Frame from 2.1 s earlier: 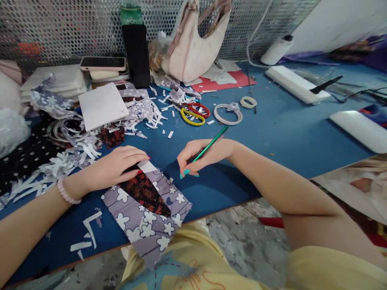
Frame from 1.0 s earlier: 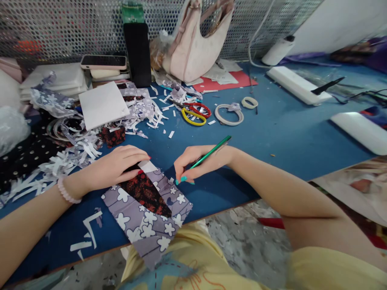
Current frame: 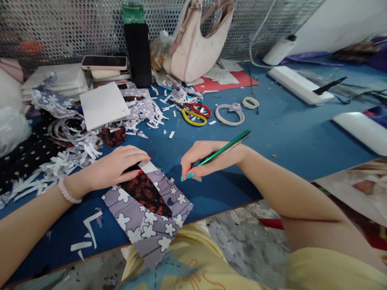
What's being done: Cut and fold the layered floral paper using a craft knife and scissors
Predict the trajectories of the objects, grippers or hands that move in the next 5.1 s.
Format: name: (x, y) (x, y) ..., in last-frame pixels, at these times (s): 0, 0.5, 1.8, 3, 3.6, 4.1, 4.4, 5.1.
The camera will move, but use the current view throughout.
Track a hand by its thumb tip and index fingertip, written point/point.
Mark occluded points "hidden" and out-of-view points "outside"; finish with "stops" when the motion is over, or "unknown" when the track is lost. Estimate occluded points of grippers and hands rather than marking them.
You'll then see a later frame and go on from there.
green craft knife: (215, 155) (211, 151) (216, 157) (192, 181) (190, 183) (191, 183) (186, 193) (186, 195)
layered purple and dark red floral paper: (148, 209) (147, 210) (154, 201) (147, 211) stops
right hand: (187, 180)/(187, 183) (176, 168)/(181, 174) (173, 167)/(183, 175) (165, 179)/(162, 179) (165, 176)/(164, 181) (165, 175)/(169, 182) (163, 184)/(162, 183) (162, 184)/(164, 183)

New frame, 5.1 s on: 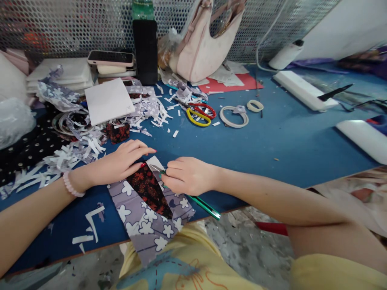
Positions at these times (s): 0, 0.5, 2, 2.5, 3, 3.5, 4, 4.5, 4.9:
green craft knife: (189, 193) (189, 193) (183, 189) (185, 183) (187, 185) (190, 189) (192, 187) stops
layered purple and dark red floral paper: (151, 206) (151, 208) (144, 204) (147, 202) (146, 197) (146, 196) (146, 193) (149, 193) (150, 193)
left hand: (143, 162)/(157, 154) (143, 162)/(157, 154) (139, 161)/(152, 157) (143, 161)/(152, 156) (144, 158)/(144, 163) stops
right hand: (165, 182)/(167, 181) (164, 183)/(166, 181) (161, 176)/(167, 175) (164, 171)/(170, 172) (159, 185)/(163, 176) (160, 185)/(164, 177) (160, 187)/(165, 177) (160, 183)/(165, 177) (161, 181)/(165, 176)

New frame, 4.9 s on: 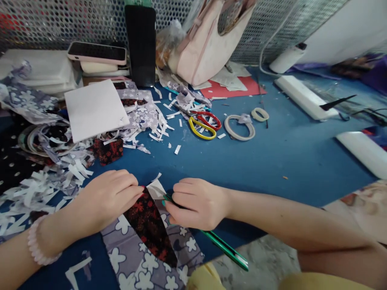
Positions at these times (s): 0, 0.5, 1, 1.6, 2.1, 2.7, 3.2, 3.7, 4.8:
green craft knife: (205, 230) (199, 230) (198, 230) (208, 237) (209, 243) (212, 246) (213, 245) stops
right hand: (164, 221)/(167, 208) (163, 220)/(166, 208) (163, 216)/(168, 207) (169, 225)/(172, 211) (167, 241)/(172, 217) (169, 247)/(176, 218) (169, 243)/(180, 219) (171, 240)/(179, 217) (175, 240)/(182, 216)

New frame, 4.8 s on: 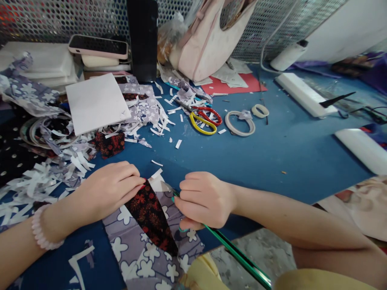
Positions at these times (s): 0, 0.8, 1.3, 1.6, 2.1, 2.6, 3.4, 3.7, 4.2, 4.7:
green craft knife: (215, 232) (214, 231) (214, 231) (214, 231) (215, 232) (216, 228) (223, 217) (225, 218) (223, 183) (225, 188)
left hand: (143, 185)/(142, 185) (142, 184)/(144, 183) (139, 183)/(148, 182) (138, 182)/(150, 180) (139, 182)/(151, 178) stops
right hand: (176, 227)/(182, 207) (177, 223)/(183, 205) (176, 223)/(181, 205) (175, 223)/(179, 204) (177, 225)/(178, 204) (185, 222)/(180, 207) (188, 201)/(180, 202) (189, 204)/(179, 204) (185, 172)/(179, 190) (186, 172)/(182, 191)

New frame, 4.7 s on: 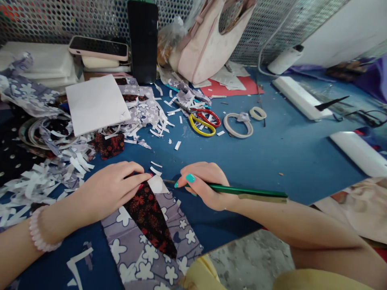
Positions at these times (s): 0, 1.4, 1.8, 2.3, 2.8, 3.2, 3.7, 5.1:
green craft knife: (224, 189) (223, 190) (223, 180) (215, 178) (196, 146) (193, 142) (188, 143) (193, 137)
layered purple and dark red floral paper: (150, 234) (150, 233) (151, 234) (149, 214) (143, 188) (145, 184) stops
left hand: (137, 182)/(150, 178) (138, 182)/(151, 178) (138, 182)/(150, 178) (133, 195)/(140, 164) (121, 164)/(130, 157) (118, 171)/(132, 160) (122, 175)/(132, 162) (120, 177)/(133, 162)
right hand: (186, 174)/(181, 192) (186, 177)/(180, 194) (184, 170)/(180, 190) (178, 169)/(173, 186) (165, 137)/(162, 149) (167, 138)/(162, 151) (164, 141)/(159, 153) (169, 130)/(166, 149)

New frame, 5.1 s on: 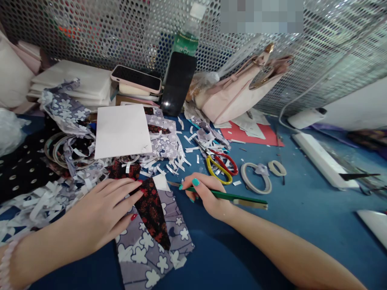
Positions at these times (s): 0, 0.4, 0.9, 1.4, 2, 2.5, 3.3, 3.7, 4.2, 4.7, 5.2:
green craft knife: (217, 194) (218, 194) (217, 190) (215, 182) (214, 182) (213, 180) stops
right hand: (192, 179)/(183, 193) (193, 179)/(184, 194) (192, 175)/(185, 191) (192, 168)/(187, 186) (191, 169)/(186, 185) (192, 167)/(188, 183) (190, 167)/(187, 184) (190, 169)/(187, 187) (190, 167)/(187, 183) (190, 168)/(187, 185) (189, 169)/(185, 188)

